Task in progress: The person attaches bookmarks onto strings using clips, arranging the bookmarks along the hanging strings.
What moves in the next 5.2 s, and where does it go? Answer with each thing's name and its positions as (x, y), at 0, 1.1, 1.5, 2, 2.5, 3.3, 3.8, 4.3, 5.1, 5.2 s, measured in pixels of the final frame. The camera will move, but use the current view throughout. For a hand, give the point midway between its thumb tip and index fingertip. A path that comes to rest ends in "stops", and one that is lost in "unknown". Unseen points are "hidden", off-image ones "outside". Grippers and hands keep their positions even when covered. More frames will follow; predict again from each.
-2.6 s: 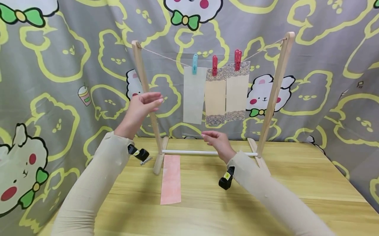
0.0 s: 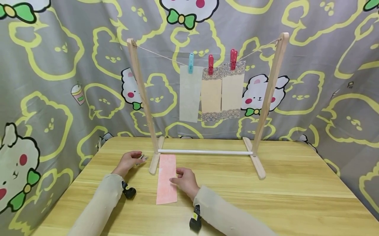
pink paper bookmark: (166, 179) (163, 178) (162, 178) (161, 178) (161, 178) (171, 155) (168, 128) (169, 102) (173, 90) (173, 90)
gray clothespin clip: (143, 158) (143, 158) (143, 157) (145, 157) (140, 156) (138, 127) (148, 96) (155, 69) (162, 42) (163, 43)
left hand: (142, 158) (143, 159) (144, 158) (144, 158) (141, 150) (137, 121) (148, 91) (155, 60) (163, 33) (163, 34)
right hand: (172, 176) (171, 175) (171, 173) (170, 171) (169, 171) (177, 147) (176, 122) (178, 96) (181, 84) (182, 84)

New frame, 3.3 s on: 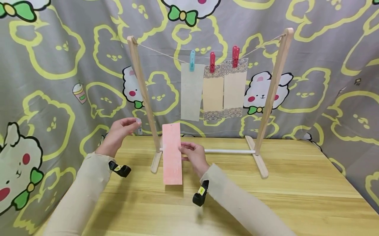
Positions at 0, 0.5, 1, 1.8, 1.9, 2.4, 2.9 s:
pink paper bookmark: (172, 154) (169, 127) (171, 100) (174, 88) stops
gray clothespin clip: (139, 127) (149, 94) (157, 67) (163, 40) (164, 40) (168, 48) (170, 55)
left hand: (138, 120) (148, 89) (156, 58) (164, 30) (164, 31) (168, 38) (170, 45)
right hand: (179, 146) (177, 121) (179, 95) (183, 82) stops

